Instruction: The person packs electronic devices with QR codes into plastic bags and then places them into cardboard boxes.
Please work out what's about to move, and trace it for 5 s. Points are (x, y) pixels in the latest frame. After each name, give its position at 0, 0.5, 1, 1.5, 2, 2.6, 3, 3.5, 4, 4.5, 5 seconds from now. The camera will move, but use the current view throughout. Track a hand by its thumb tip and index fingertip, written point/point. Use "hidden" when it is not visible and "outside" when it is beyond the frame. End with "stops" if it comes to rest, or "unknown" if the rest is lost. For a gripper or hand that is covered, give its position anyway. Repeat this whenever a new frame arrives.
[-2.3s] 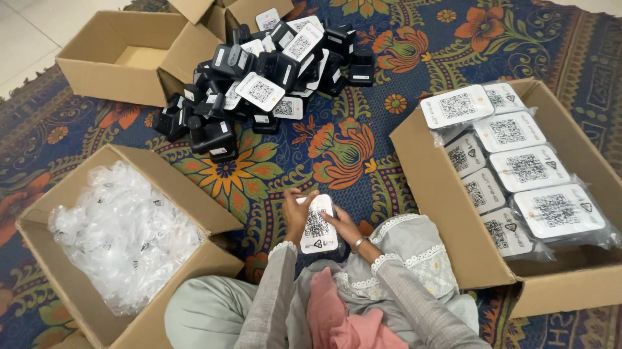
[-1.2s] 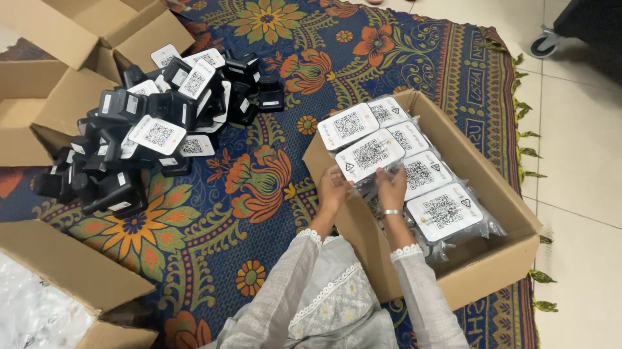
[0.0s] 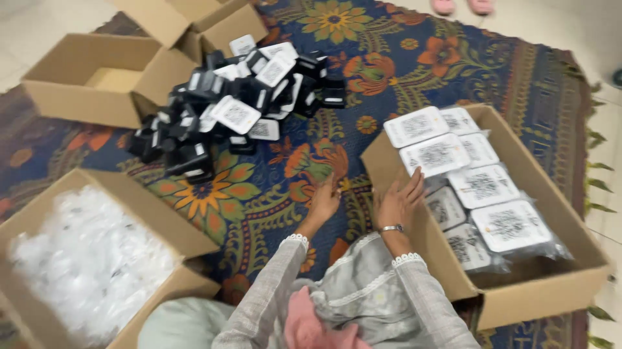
clear plastic bag: hidden hidden hidden (119, 221) (193, 210) (261, 217) (261, 216) (264, 217) (280, 218) (292, 247) (294, 251)
left hand: (338, 191)/(331, 171) (159, 258)/(148, 256) (150, 238)/(147, 226) (138, 219)/(127, 212) (219, 213)/(211, 201) (241, 216)/(247, 201) (242, 215)/(249, 202) (237, 213)/(237, 199) (242, 219)/(239, 203) (234, 208)/(259, 214) (261, 219)/(275, 226)
right hand: (372, 189)/(405, 166) (171, 277)/(169, 268) (170, 268)/(181, 271) (173, 267)/(184, 270) (183, 281)/(178, 268) (300, 239)/(284, 241) (280, 243)/(267, 249) (292, 238)/(289, 238) (332, 230)/(325, 222) (298, 259)/(278, 235) (302, 235)/(284, 222)

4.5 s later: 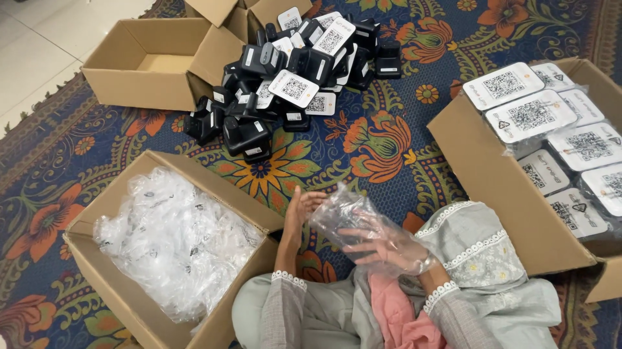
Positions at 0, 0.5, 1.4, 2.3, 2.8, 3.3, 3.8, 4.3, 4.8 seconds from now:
clear plastic bag: (367, 228) (368, 232) (339, 204) (284, 182) (285, 182) (297, 189) (312, 221) (297, 192) (332, 178)
black device with white QR code face: (247, 134) (247, 134) (247, 134) (247, 134) (253, 141) (350, 203) (370, 230) (413, 185) (384, 194)
left hand: (300, 189)/(324, 195) (330, 200)/(341, 208) (362, 227)/(357, 202) (275, 201)/(265, 185) (283, 206)/(272, 188) (292, 205)/(288, 185) (317, 230)/(308, 216) (309, 198)/(307, 175) (328, 194)/(334, 168)
right hand: (383, 238)/(352, 216) (380, 214)/(354, 202) (372, 201)/(356, 199) (282, 159)/(273, 148) (281, 149)/(275, 144) (375, 191)/(373, 185) (393, 228)/(388, 230) (448, 194)/(426, 198) (421, 194)/(401, 196)

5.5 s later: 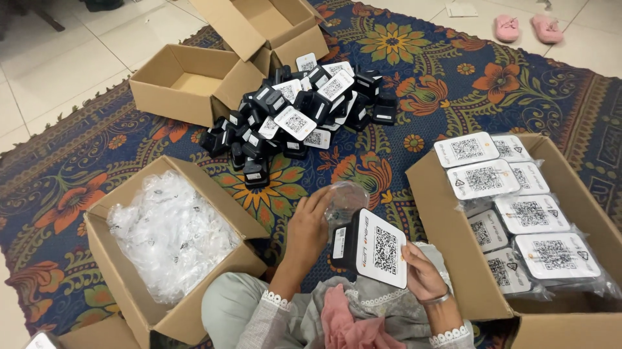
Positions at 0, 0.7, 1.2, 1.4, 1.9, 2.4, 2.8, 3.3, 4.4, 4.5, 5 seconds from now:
clear plastic bag: (346, 202) (317, 213) (318, 227) (333, 230) (313, 245) (321, 251) (321, 247) (319, 241) (328, 248) (327, 247) (330, 252)
black device with white QR code face: (376, 249) (369, 246) (345, 238) (339, 233) (314, 246) (323, 262) (320, 258) (320, 258) (328, 254) stops
left hand: (320, 218)/(333, 191) (330, 237)/(348, 205) (352, 257)/(369, 223) (363, 266)/(381, 227) (337, 252)/(329, 220) (307, 238)/(297, 215) (300, 233)/(313, 220) (274, 213)/(275, 204) (321, 222)/(315, 218) (319, 216)/(313, 212) (329, 240)/(319, 231)
right hand: (405, 248)/(388, 238) (396, 247)/(389, 236) (375, 249)/(376, 237) (370, 245)/(371, 231) (326, 233)/(333, 235) (332, 234)/(326, 233) (353, 243)/(339, 235) (355, 209)/(354, 201) (331, 226)/(330, 220) (330, 225)/(331, 217) (337, 229)/(333, 225)

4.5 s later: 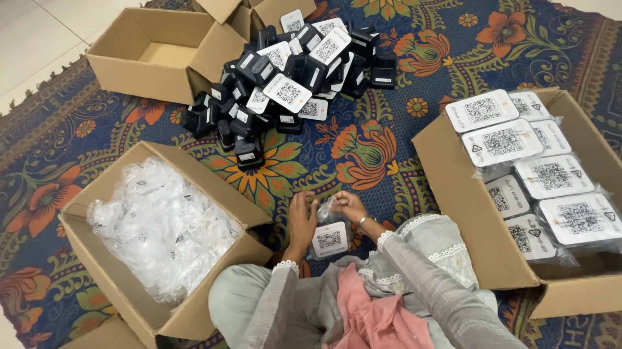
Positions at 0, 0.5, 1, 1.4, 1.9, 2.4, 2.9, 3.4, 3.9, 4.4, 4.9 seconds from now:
clear plastic bag: (328, 231) (331, 234) (342, 220) (454, 193) (496, 183) (488, 187) (499, 183) (513, 181) stops
black device with white QR code face: (329, 238) (331, 235) (343, 217) (457, 191) (498, 181) (490, 186) (500, 182) (514, 180) stops
left hand: (319, 203)/(312, 198) (332, 226)/(320, 217) (335, 190)/(332, 192) (438, 188)/(436, 179) (482, 181)/(471, 161) (465, 192)/(457, 171) (444, 189)/(441, 174) (247, 209)/(246, 201) (238, 227)/(234, 218) (225, 218)/(228, 216) (243, 212)/(239, 197)
right hand: (330, 207)/(330, 200) (338, 213)/(333, 208) (353, 210)/(351, 205) (485, 195)/(476, 196) (525, 195)/(515, 207) (494, 204)/(541, 192) (493, 203)/(527, 186) (287, 224)/(286, 209) (235, 236)/(237, 232) (236, 237)/(238, 235) (247, 241)/(249, 230)

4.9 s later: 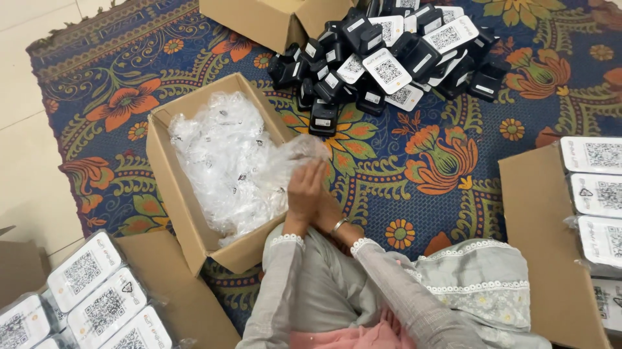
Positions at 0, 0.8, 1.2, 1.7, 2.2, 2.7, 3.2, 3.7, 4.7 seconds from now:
clear plastic bag: (296, 158) (437, 195) (427, 211) (428, 197) (440, 210) (427, 234) (425, 224) (411, 204) (361, 189)
left hand: (319, 176)/(322, 161) (433, 214)/(456, 191) (416, 206)/(442, 177) (424, 224)/(436, 195) (474, 300)/(502, 282) (409, 180)/(397, 172) (385, 174)/(381, 170) (371, 164)/(360, 147) (341, 174)/(346, 163)
right hand: (305, 205)/(307, 195) (430, 219)/(456, 202) (449, 215)/(449, 208) (429, 224)/(432, 217) (412, 201)/(429, 175) (392, 230)/(411, 181) (393, 238)/(439, 195) (433, 235)/(466, 193) (407, 176)/(403, 171)

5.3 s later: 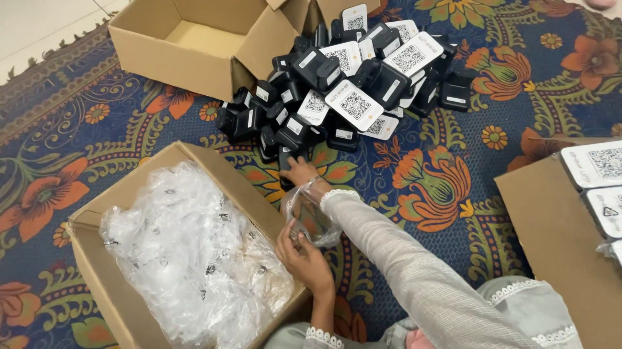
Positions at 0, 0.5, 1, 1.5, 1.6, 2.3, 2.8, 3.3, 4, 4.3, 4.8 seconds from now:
clear plastic bag: (311, 216) (324, 221) (336, 232) (351, 254) (355, 256) (364, 259) (355, 249) (367, 256) (474, 265) (452, 256) (446, 265)
black device with white QR code face: (293, 165) (335, 214) (405, 320) (407, 297) (407, 298) (411, 315) (425, 284) (470, 309) outside outside outside
left hand: (301, 235)/(293, 221) (312, 235)/(302, 222) (343, 248)/(337, 232) (350, 288)/(362, 263) (352, 293)/(365, 268) (354, 295)/(368, 269) (350, 283)/(364, 266) (350, 262)/(360, 248) (429, 294)/(478, 275) (436, 307)/(479, 280) outside/(517, 345)
right hand: (291, 178)/(280, 174) (350, 231)/(335, 217) (387, 321)/(403, 279) (383, 301)/(395, 261) (382, 304)/(393, 261) (372, 313)/(391, 272) (395, 286)/(409, 267) (454, 289)/(448, 276) (511, 339)/(485, 319) (497, 331)/(478, 310) (464, 310)/(463, 291)

